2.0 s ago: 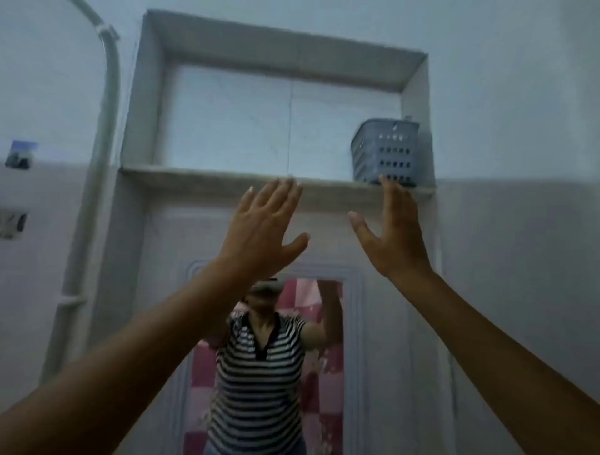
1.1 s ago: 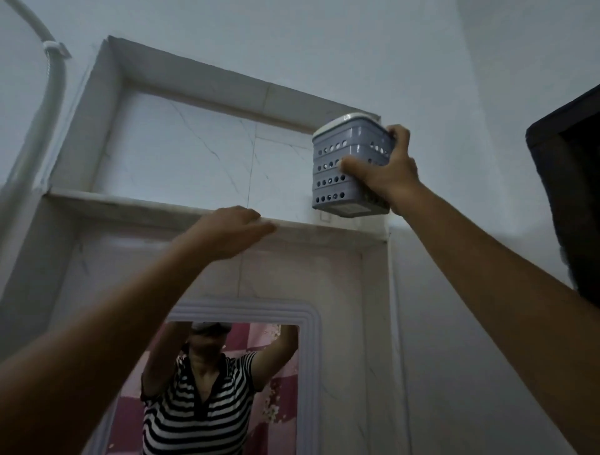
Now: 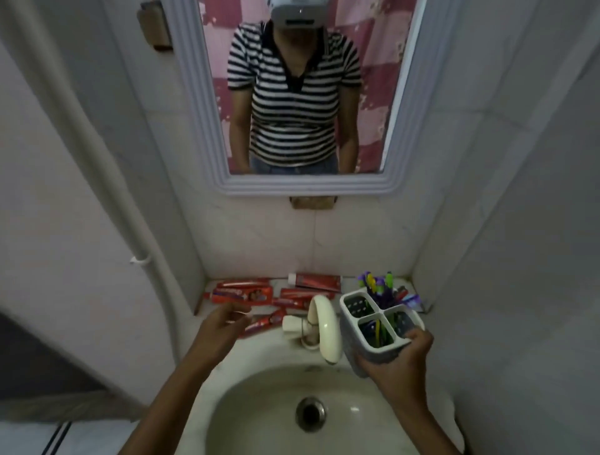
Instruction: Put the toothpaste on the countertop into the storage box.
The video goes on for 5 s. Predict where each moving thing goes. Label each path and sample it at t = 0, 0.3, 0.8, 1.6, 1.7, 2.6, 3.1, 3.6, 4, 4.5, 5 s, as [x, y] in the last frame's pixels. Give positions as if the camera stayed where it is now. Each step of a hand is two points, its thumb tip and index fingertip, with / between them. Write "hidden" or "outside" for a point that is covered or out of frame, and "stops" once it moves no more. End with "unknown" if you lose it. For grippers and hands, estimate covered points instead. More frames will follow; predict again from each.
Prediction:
red toothpaste carton: [242, 295] [242, 295] [277, 293] [348, 288] [351, 291] [358, 290] stops
wide Colgate tube with white cap: [315, 281] [315, 281] [315, 281] hidden hidden [328, 280] [353, 235] [387, 287] [400, 308] stops
slim red toothpaste tube: [291, 303] [291, 303] [291, 303] [291, 303] [291, 303] [291, 303] [291, 303] [294, 304] [297, 305] [300, 307] [345, 283]
left hand: [250, 317]/[253, 313] [238, 325]/[245, 313] [234, 314]/[236, 305] [346, 298]/[342, 292] [345, 300]/[341, 296] [299, 302]/[303, 290] [352, 261]/[351, 243] [389, 305]/[391, 283] [389, 287]/[394, 275] [302, 310]/[300, 299] [354, 298]/[346, 286]
right hand: [343, 353]/[395, 331] [343, 367]/[399, 317] [336, 363]/[398, 323] [336, 360]/[398, 318] [336, 360]/[399, 318] [337, 359]/[403, 317] [337, 355]/[402, 314] [340, 358]/[409, 317] [338, 360]/[406, 319] [337, 360]/[404, 318] [337, 357]/[401, 314]

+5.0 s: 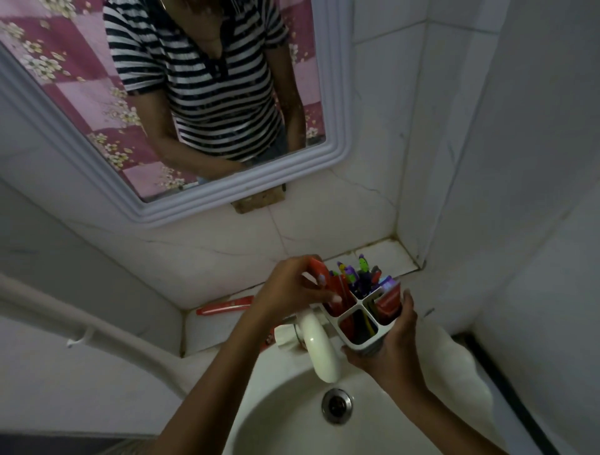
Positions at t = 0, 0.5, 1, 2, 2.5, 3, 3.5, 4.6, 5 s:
gray perforated storage box: [362, 315] [362, 316] [359, 317] [360, 314] [360, 310] [360, 312] [360, 313] [366, 318] [366, 297]
slim red toothpaste tube: [323, 280] [354, 328] [354, 328] hidden hidden hidden hidden hidden hidden
slim red toothpaste tube: [299, 294] [299, 294] [274, 255] hidden hidden hidden hidden hidden hidden
slim red toothpaste tube: [270, 338] [270, 338] [270, 338] [267, 336] [267, 342] [321, 261] [368, 295] stops
slim red toothpaste tube: [225, 306] [225, 306] [225, 306] [225, 306] [225, 306] [225, 306] [225, 306] [352, 319] [363, 280]
left hand: [338, 297]/[326, 284] [286, 295]/[287, 287] [275, 249]/[275, 236] [262, 352]/[257, 337] [257, 343]/[256, 334] [331, 273]/[325, 251] [276, 276]/[283, 262] [360, 308]/[350, 290] [324, 274]/[312, 261]
right hand: [340, 357]/[395, 288] [343, 358]/[400, 291] [341, 357]/[397, 288] [342, 357]/[393, 287] [343, 355]/[391, 286] [340, 355]/[391, 285] [342, 356]/[392, 286] [340, 353]/[393, 287] [343, 322]/[399, 252]

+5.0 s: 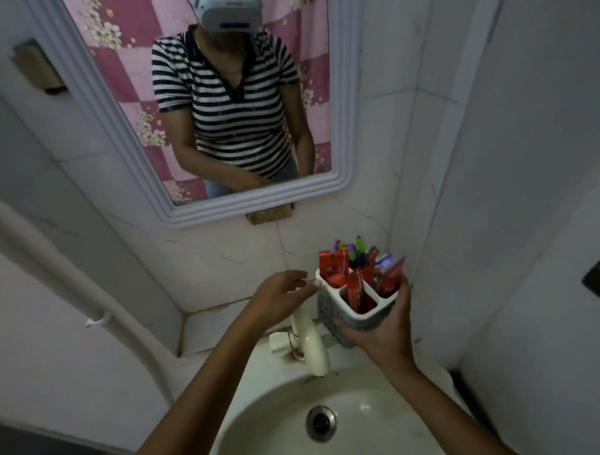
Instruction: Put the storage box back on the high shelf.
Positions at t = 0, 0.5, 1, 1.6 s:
gray perforated storage box: [356, 305] outside hidden hidden

